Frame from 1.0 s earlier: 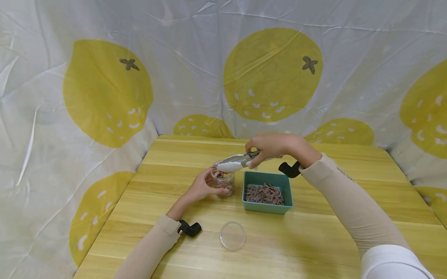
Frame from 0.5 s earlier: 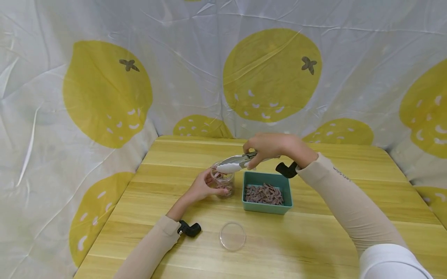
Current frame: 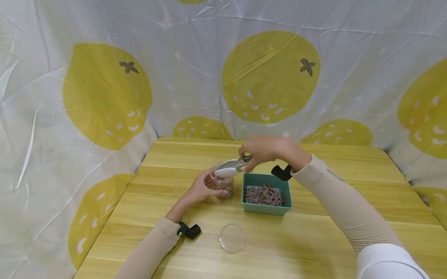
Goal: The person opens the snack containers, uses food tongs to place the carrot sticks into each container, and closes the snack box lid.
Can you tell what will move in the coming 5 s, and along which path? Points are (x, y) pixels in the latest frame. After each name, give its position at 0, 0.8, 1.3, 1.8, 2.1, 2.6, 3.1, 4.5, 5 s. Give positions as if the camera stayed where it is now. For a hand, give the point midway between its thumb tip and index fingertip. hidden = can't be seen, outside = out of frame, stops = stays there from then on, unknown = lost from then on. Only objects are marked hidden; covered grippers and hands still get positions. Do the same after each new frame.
metal food tongs with white tips: (242, 163) (241, 163) (241, 163) (251, 159) (262, 162) (279, 173) (281, 184) (276, 191) (276, 190)
right hand: (240, 168) (238, 168) (238, 168) (249, 160) (260, 163) (276, 175) (278, 186) (274, 190) (273, 191)

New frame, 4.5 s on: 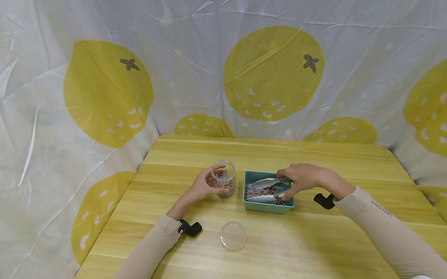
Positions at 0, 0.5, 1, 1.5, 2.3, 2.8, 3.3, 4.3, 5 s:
metal food tongs with white tips: (278, 190) (278, 189) (277, 188) (278, 185) (283, 183) (287, 172) (280, 162) (252, 157) (247, 161)
bunch of purplish carrot sticks: hidden hidden (254, 190) (254, 188) (256, 186) (256, 176) (250, 166) (220, 163) (217, 168)
right hand: (276, 189) (275, 190) (274, 189) (275, 188) (282, 185) (284, 175) (278, 166) (249, 160) (244, 165)

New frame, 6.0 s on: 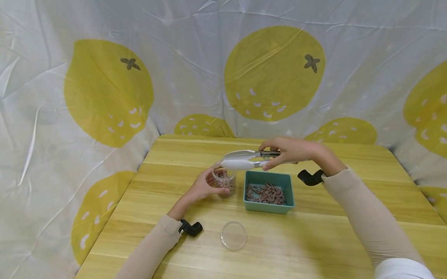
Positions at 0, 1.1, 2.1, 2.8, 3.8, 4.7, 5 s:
metal food tongs with white tips: (258, 159) (292, 181) (292, 186) stops
right hand: (255, 161) (290, 182) (288, 187) (285, 190) (289, 188) (290, 192) (291, 192)

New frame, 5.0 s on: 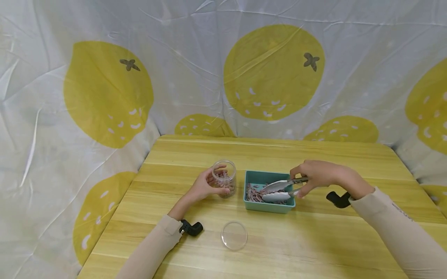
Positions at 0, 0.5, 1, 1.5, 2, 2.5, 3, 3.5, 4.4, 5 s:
metal food tongs with white tips: (292, 188) (293, 184) (293, 176) (292, 169) (285, 161) (272, 153) (256, 153) (250, 159) (248, 161) (263, 162)
bunch of purplish carrot sticks: (267, 193) (264, 188) (262, 179) (260, 171) (253, 164) (240, 158) (225, 157) (220, 165) (220, 173) hidden
right hand: (291, 191) (291, 187) (292, 179) (291, 172) (285, 163) (270, 156) (255, 155) (248, 162) (246, 164) (263, 164)

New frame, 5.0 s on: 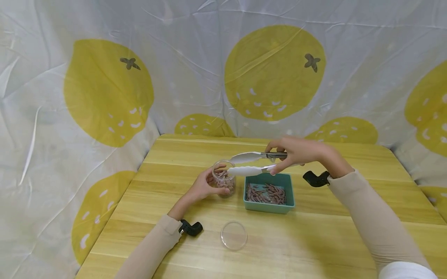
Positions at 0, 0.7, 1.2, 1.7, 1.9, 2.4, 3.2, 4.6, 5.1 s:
metal food tongs with white tips: (264, 162) (287, 177) (284, 185) (284, 186) (284, 187) (285, 186) (292, 175) (253, 160) (256, 158)
bunch of purplish carrot sticks: hidden hidden hidden hidden hidden (261, 191) (259, 176) (222, 166) hidden
right hand: (263, 164) (284, 179) (283, 187) (282, 189) (282, 189) (284, 190) (291, 179) (251, 163) (253, 161)

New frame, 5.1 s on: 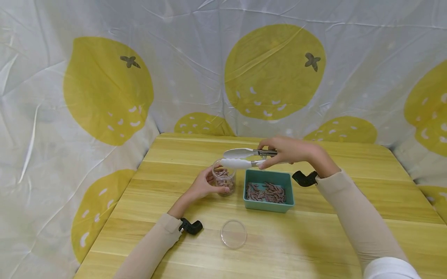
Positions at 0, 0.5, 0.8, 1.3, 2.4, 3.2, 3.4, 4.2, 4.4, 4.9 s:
metal food tongs with white tips: (256, 157) (271, 159) (284, 160) (307, 164) (337, 186) (341, 191) (342, 192) stops
right hand: (253, 160) (269, 163) (283, 163) (305, 164) (335, 183) (338, 191) (339, 192) (339, 194) stops

